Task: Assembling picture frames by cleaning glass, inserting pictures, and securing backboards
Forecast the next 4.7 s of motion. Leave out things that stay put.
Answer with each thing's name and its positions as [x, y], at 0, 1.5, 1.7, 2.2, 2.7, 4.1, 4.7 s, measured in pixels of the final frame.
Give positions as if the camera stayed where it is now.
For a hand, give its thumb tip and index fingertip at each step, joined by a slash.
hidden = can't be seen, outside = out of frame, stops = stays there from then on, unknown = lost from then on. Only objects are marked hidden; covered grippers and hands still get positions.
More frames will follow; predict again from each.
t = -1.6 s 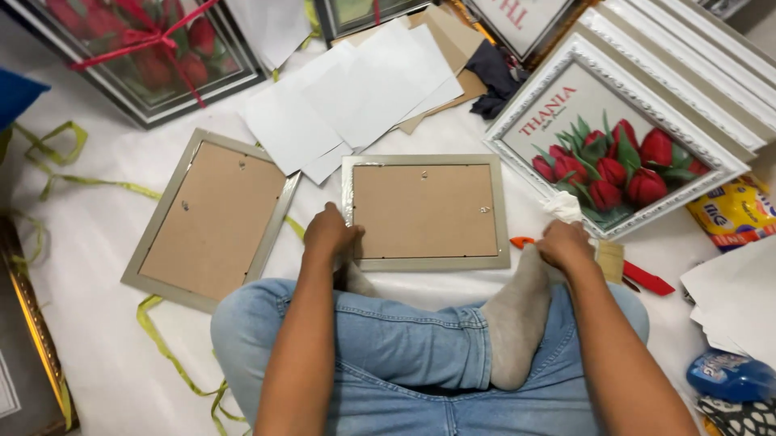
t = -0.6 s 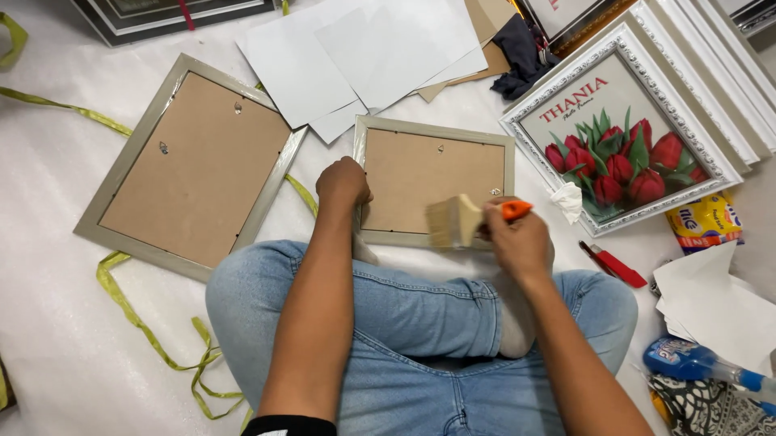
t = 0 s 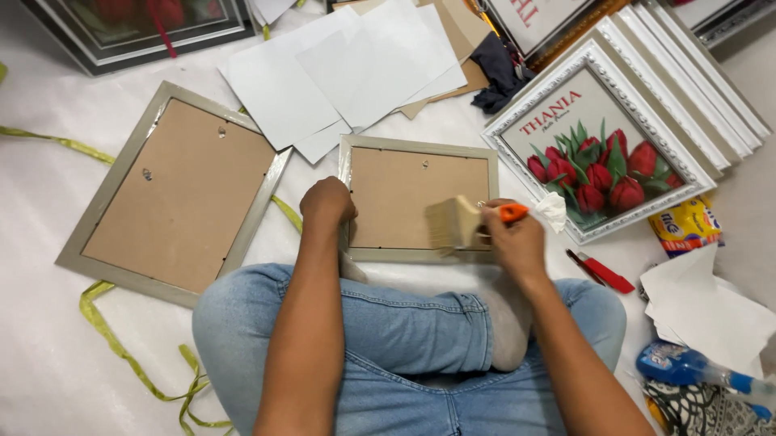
paintbrush with orange-tipped handle: [469, 222] [472, 211] [470, 253] [351, 254] [475, 233] [408, 176] [468, 181]
left hand: [348, 212]/[335, 201] [343, 187]/[327, 180] [342, 188]/[327, 180] [345, 188]/[328, 181] [345, 189]/[328, 180] [333, 171]/[320, 180] [339, 181]/[326, 181]
right hand: [484, 215]/[485, 208] [481, 228]/[473, 214] [483, 254]/[477, 243] [361, 265]/[356, 258] [472, 243]/[473, 235] [420, 179]/[419, 177] [480, 178]/[480, 173]

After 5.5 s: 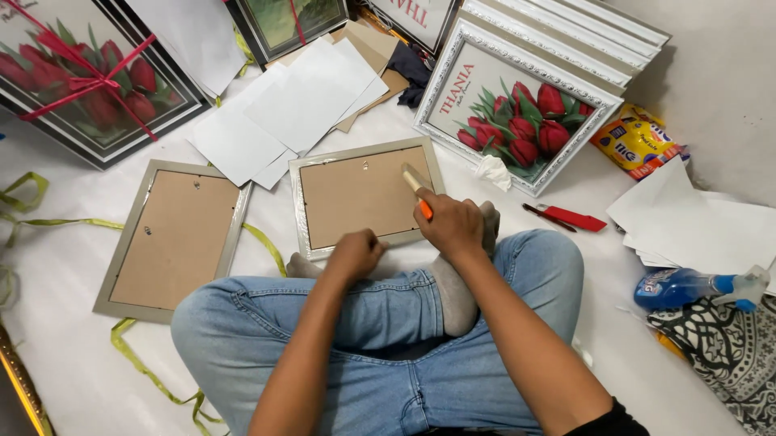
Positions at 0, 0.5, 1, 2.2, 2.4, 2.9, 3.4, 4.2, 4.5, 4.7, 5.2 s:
white picture frame with brown backboard: [367, 196] [367, 196] [367, 196] [367, 196] [367, 196] [367, 196] [367, 196] [367, 196] [355, 203] [359, 191] [395, 177]
paintbrush with orange-tipped handle: [418, 190] [423, 218] [421, 243] [507, 205] [510, 215] [501, 219] stops
dark grey cloth: [411, 73] [411, 73] [411, 73] [411, 73] [411, 73] [397, 74] [390, 29] [442, 236] [441, 232] [452, 225] [485, 223]
left hand: [381, 246]/[373, 248] [422, 274]/[397, 290] [411, 304]/[394, 314] [314, 181]/[297, 164] [317, 187]/[296, 170] [329, 191]/[307, 174] [328, 190]/[305, 172] [300, 200]/[271, 200] [306, 189]/[272, 200] [306, 166]/[269, 197] [359, 196]/[345, 212]
right hand: [421, 205]/[421, 195] [431, 246]/[426, 233] [431, 284]/[424, 261] [463, 192]/[474, 192] [447, 197]/[469, 188] [392, 86]/[386, 49] [397, 18]/[397, 9] [422, 209]/[446, 206] [417, 201]/[428, 204] [421, 188]/[429, 189] [441, 174]/[452, 173]

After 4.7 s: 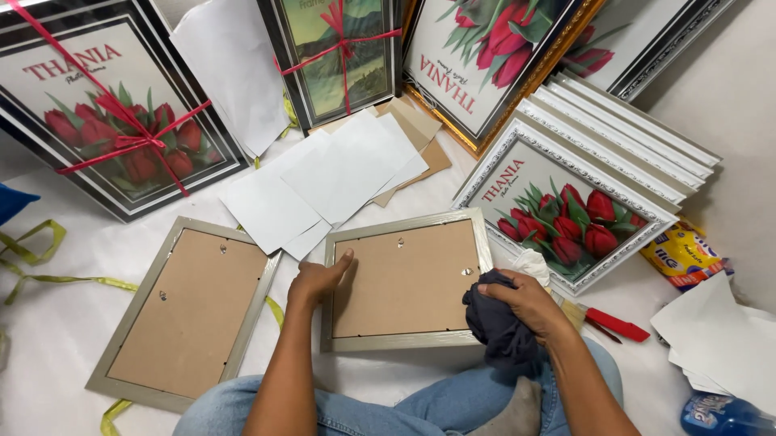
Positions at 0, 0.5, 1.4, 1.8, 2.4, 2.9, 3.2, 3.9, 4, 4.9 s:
white picture frame with brown backboard: [406, 280] [454, 279] [390, 245] [356, 265] [349, 258] [355, 264] [354, 263] [353, 256] [353, 256] [343, 258]
dark grey cloth: [501, 323] [552, 345] [419, 331] [430, 308] [373, 296] [400, 311] [361, 308] [373, 338] [389, 341] [384, 248]
left hand: [354, 251]/[308, 273] [413, 293]/[389, 299] [364, 246]/[374, 213] [348, 251]/[332, 209] [344, 269]/[335, 204] [339, 275]/[335, 209] [336, 272]/[333, 209] [339, 267]/[332, 204] [338, 267]/[332, 203] [337, 267]/[334, 212]
right hand: [478, 290]/[485, 289] [524, 301]/[533, 298] [401, 294]/[411, 291] [449, 275]/[439, 288] [373, 314]/[361, 300] [395, 323]/[389, 315] [364, 381]/[350, 338] [370, 390]/[364, 398] [385, 386]/[385, 407] [384, 228]/[386, 235]

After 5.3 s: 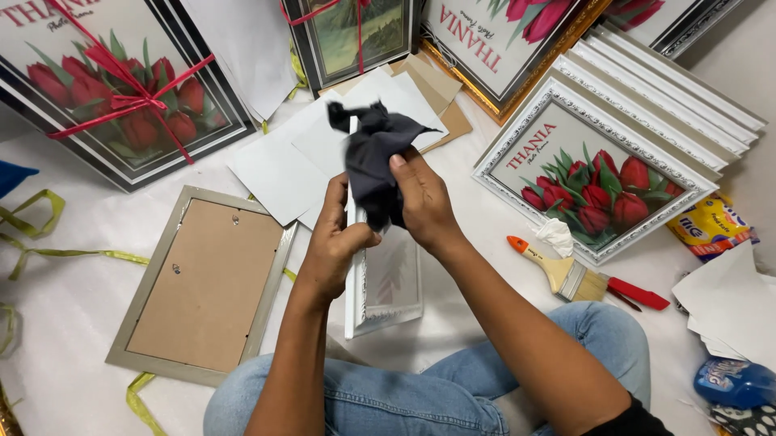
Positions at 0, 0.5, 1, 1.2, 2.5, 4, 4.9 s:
white picture frame with brown backboard: [383, 242] [375, 235] [376, 233] [376, 232] [379, 224] [386, 236] [394, 236]
dark grey cloth: [378, 160] [396, 199] [422, 243] [419, 290] [401, 284] [393, 250] [528, 252]
left hand: [375, 244]/[371, 180] [376, 245]/[370, 181] [377, 241]/[368, 179] [385, 233]/[372, 173] [388, 223]/[370, 172] [376, 245]/[367, 175] [369, 243]/[362, 176]
right hand: [400, 163]/[379, 157] [410, 187]/[401, 185] [424, 259]/[420, 254] [423, 302]/[420, 308] [422, 308]/[401, 277] [389, 298]/[368, 268] [543, 269]/[544, 246]

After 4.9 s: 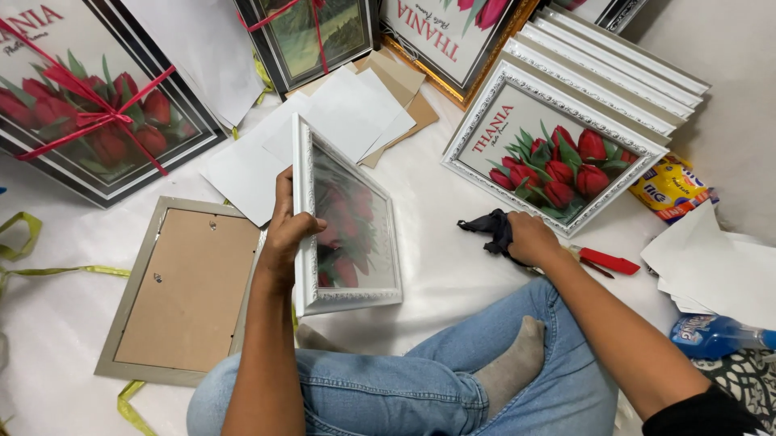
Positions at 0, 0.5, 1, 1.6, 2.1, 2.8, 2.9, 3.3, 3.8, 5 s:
white picture frame with brown backboard: [347, 222] [343, 221] [376, 209] [465, 230] [477, 280] [495, 295] [497, 300] [516, 173] [522, 177] [531, 167]
dark grey cloth: [495, 231] [522, 270] [540, 262] stops
left hand: [321, 229]/[311, 169] [311, 213]/[301, 167] [340, 202]/[350, 179] [401, 245]/[366, 222] [383, 214]/[383, 224] [416, 237]/[402, 234] [415, 238]/[401, 234] [388, 203]/[378, 201] [411, 234]/[375, 213] [411, 242]/[376, 219]
right hand: [512, 247]/[512, 225] [504, 270]/[530, 251] [360, 176]/[404, 161] [497, 208]/[509, 187] [567, 264]/[568, 250] [492, 259]/[503, 237] [495, 265]/[504, 240] [557, 173]/[582, 152] [548, 174]/[565, 156] [559, 151]/[578, 109]

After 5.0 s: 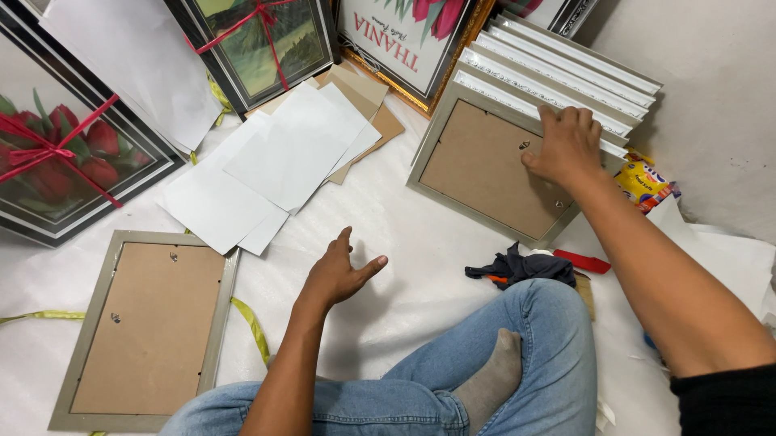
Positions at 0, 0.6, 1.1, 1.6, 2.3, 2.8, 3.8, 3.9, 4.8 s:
white picture frame with brown backboard: [149, 329] [149, 329] [149, 329] [149, 329] [147, 338] [152, 343] [267, 229] [312, 226] [378, 275]
left hand: [383, 255]/[347, 232] [373, 249]/[339, 229] [346, 238]/[315, 210] [270, 222]/[244, 199] [273, 225]/[247, 202] [246, 216]/[221, 194] [237, 205]/[229, 181] [230, 202]/[217, 182] [306, 245]/[271, 243]

